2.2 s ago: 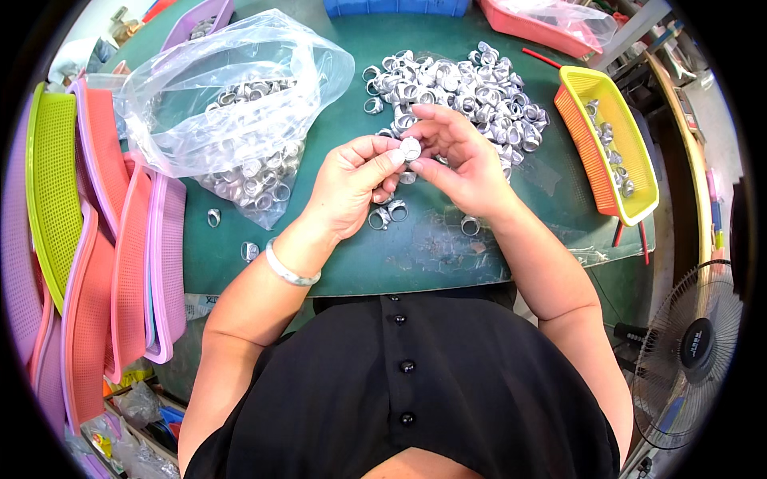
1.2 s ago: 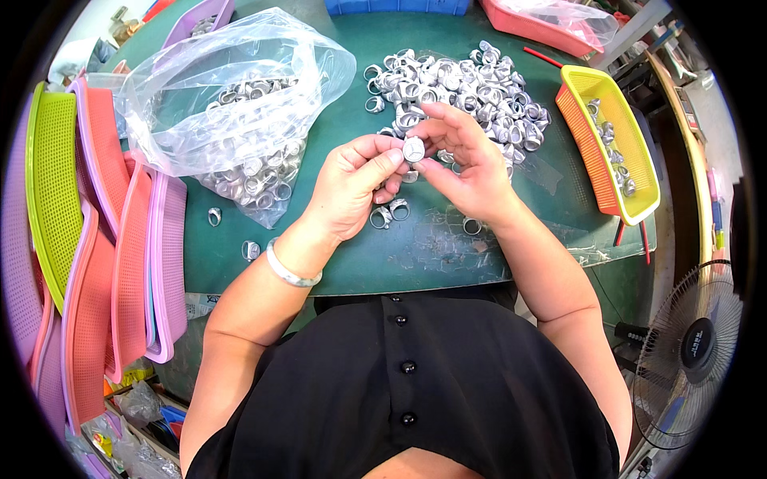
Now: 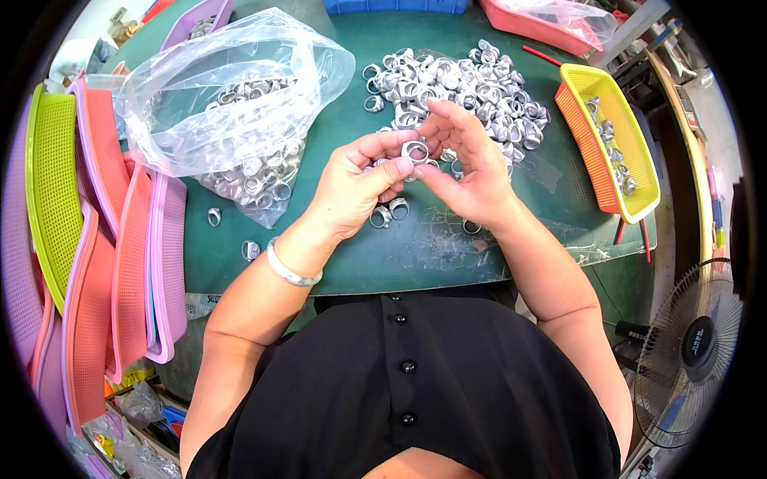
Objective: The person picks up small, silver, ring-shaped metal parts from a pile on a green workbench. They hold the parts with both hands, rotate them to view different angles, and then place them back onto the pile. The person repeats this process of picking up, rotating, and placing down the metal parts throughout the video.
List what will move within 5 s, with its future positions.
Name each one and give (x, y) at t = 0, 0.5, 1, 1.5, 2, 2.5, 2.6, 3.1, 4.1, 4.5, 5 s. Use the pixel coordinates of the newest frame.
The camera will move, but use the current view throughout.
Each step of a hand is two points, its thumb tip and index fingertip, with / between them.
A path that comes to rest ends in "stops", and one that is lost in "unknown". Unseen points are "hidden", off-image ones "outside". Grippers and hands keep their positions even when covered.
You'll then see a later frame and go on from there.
silver signet ring: (415, 152) (415, 149) (411, 150) (402, 146) (357, 151) hidden hidden hidden hidden hidden hidden
handful of silver rings: (379, 163) (378, 165) (378, 160) (377, 156) (364, 165) (370, 165) (371, 165) (378, 182) stops
left hand: (409, 159)/(415, 137) (409, 162)/(413, 133) (406, 158)/(410, 135) (396, 151)/(401, 120) (356, 128)/(373, 133) (399, 152)/(403, 149) (405, 159)/(409, 155) (390, 145)/(400, 153) (397, 152)/(405, 152) stops
right hand: (419, 167)/(431, 104) (421, 165)/(433, 103) (428, 163)/(425, 109) (434, 160)/(421, 116) (429, 164)/(404, 132) (428, 159)/(422, 111) (430, 156)/(425, 109) (424, 164)/(421, 101) (422, 167)/(425, 103) (423, 167)/(426, 103) (423, 168)/(430, 101)

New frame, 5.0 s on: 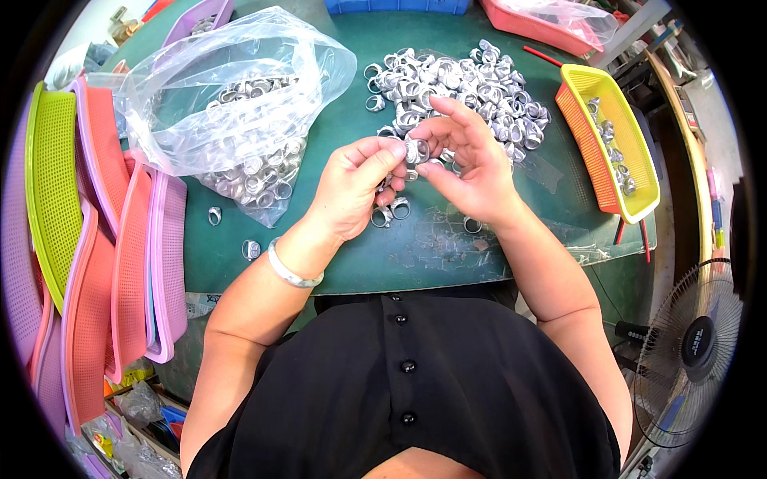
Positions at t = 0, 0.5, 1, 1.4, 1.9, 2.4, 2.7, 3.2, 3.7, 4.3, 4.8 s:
silver signet ring: (415, 151) (416, 154) (414, 149) (415, 147) (361, 163) hidden hidden hidden hidden hidden hidden
handful of silver rings: (383, 183) (384, 183) (383, 186) (374, 161) (368, 164) (368, 161) (372, 161) (377, 160) (379, 159) (379, 161) (381, 167)
left hand: (398, 148)/(406, 154) (397, 145)/(409, 160) (402, 150)/(412, 150) (411, 165)/(413, 132) (362, 127)/(386, 119) (398, 146)/(399, 152) (399, 151)/(407, 138) (407, 154)/(416, 145) (411, 160)/(412, 151) (415, 165)/(417, 159) (414, 166)/(416, 165)
right hand: (424, 167)/(432, 100) (422, 171)/(430, 104) (421, 169)/(432, 102) (422, 165)/(437, 101) (428, 174)/(406, 132) (426, 162)/(424, 110) (431, 155)/(429, 101) (434, 152)/(422, 107) (436, 155)/(423, 108) (432, 149)/(419, 115) (426, 158)/(411, 134)

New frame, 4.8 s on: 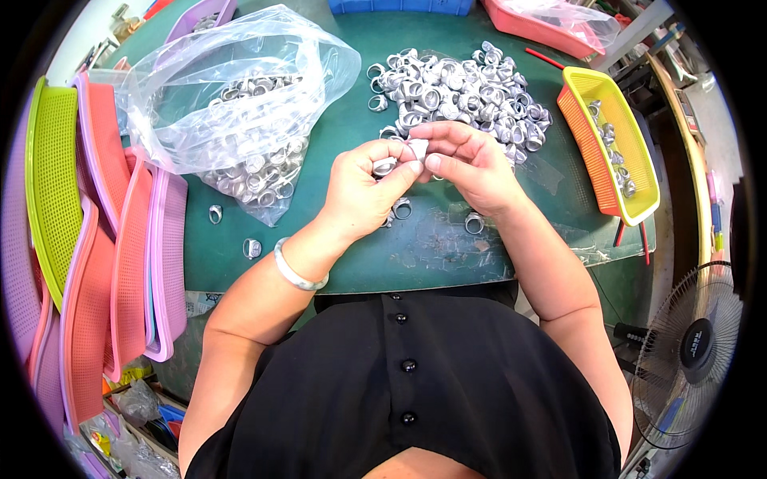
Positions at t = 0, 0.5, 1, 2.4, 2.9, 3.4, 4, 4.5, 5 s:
handful of silver rings: (383, 166) (384, 166) (384, 167) (384, 187) (385, 189) (387, 188) (386, 180) (385, 192) (385, 192)
left hand: (417, 166)/(419, 165) (416, 166)/(420, 164) (416, 166)/(422, 158) (394, 138)/(414, 155) (399, 143)/(416, 159) (402, 146)/(413, 159) stops
right hand: (429, 158)/(414, 134) (426, 159)/(412, 136) (426, 166)/(421, 114) (429, 160)/(434, 107) (434, 154)/(434, 105) (435, 156)/(431, 111) (434, 160)/(427, 115) stops

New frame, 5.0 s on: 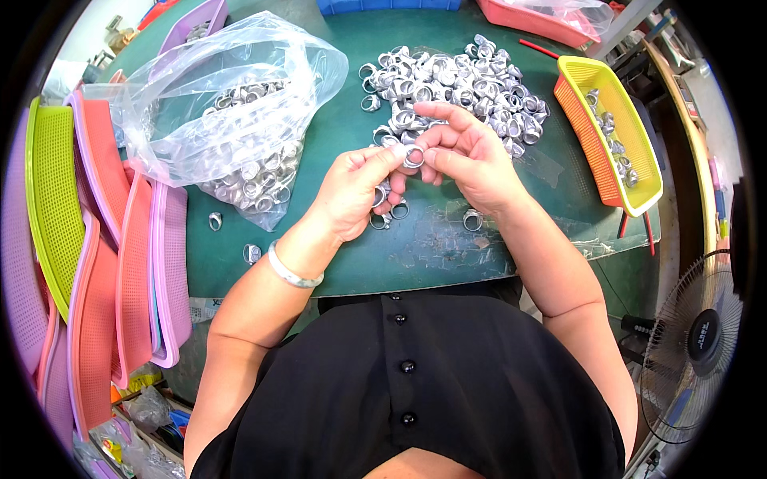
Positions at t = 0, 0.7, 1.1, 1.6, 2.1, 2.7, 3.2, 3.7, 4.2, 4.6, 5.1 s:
silver signet ring: (413, 157) (411, 157) (411, 159) (410, 159) (409, 155) (412, 147) (409, 147) stops
handful of silver rings: (380, 193) (374, 169) (373, 169) (377, 191) (375, 170) (374, 163) (371, 162) (372, 160) (370, 165) (373, 180) (376, 185)
left hand: (398, 146)/(414, 163) (407, 153)/(407, 167) (405, 152)/(412, 167) (401, 147)/(411, 167) (400, 149)/(407, 165) (402, 157)/(409, 140) (399, 153)/(408, 144) (402, 151)/(402, 152) (395, 142)/(398, 145) (389, 137)/(395, 154) (387, 139)/(397, 156)
right hand: (428, 154)/(417, 113) (427, 153)/(416, 119) (425, 151)/(413, 121) (422, 147)/(411, 120) (423, 156)/(415, 112) (425, 161)/(426, 96) (424, 160)/(423, 102) (424, 146)/(418, 110) (416, 153)/(408, 121) (410, 160)/(402, 126) (412, 157)/(405, 129)

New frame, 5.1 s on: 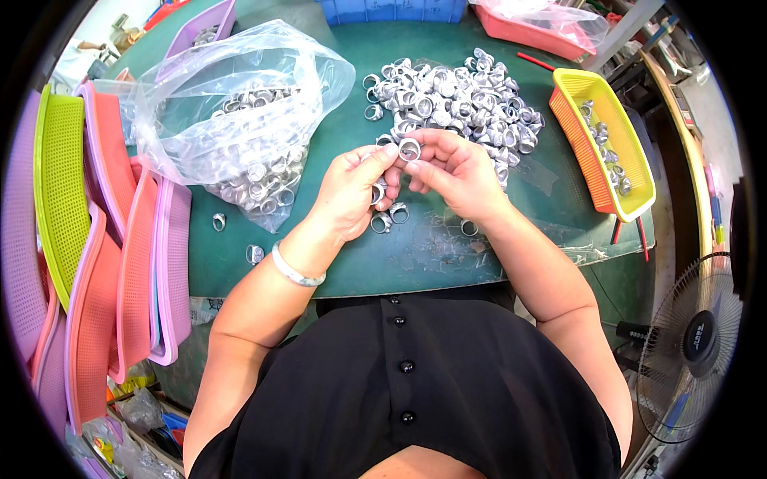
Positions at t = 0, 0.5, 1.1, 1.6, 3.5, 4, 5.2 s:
silver signet ring: (409, 150) (416, 145) (440, 145) (540, 191) (541, 193) (541, 188) (530, 197)
handful of silver rings: (378, 190) (373, 183) (365, 175) (244, 51) hidden hidden hidden
silver signet ring: (254, 254) (254, 254) (254, 254) (254, 254) (254, 254) (254, 254) (311, 251)
left hand: (389, 146)/(399, 163) (376, 138)/(398, 156) (375, 131)/(389, 147) (255, 61)/(249, 58) unknown
right hand: (412, 164)/(406, 138) (419, 161)/(413, 135) (442, 163)/(441, 133) (537, 199)/(539, 180) (532, 199)/(536, 183) (537, 194)/(539, 176) (528, 202)/(531, 179)

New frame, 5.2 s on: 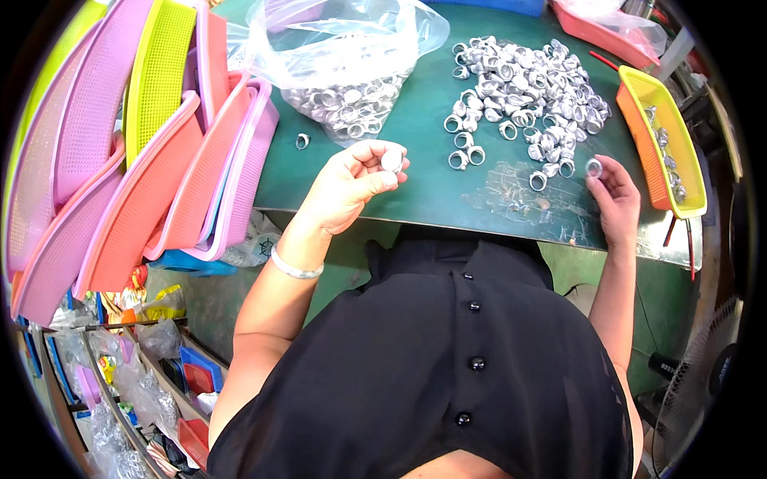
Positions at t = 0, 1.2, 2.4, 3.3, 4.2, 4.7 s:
silver signet ring: (593, 168) (579, 214) (663, 232) (666, 212) stops
silver signet ring: (392, 160) (549, 204) (656, 220) (658, 205) stops
left hand: (395, 176)/(400, 151) (547, 205)/(545, 177) (468, 177)/(482, 152) (454, 161)/(463, 143) (532, 183)/(541, 157) (531, 179)/(541, 154)
right hand: (591, 179)/(595, 157) (545, 226)/(546, 194) (651, 231)/(669, 214) (629, 222)/(636, 199) (547, 182)/(541, 178) (540, 182)/(534, 168)

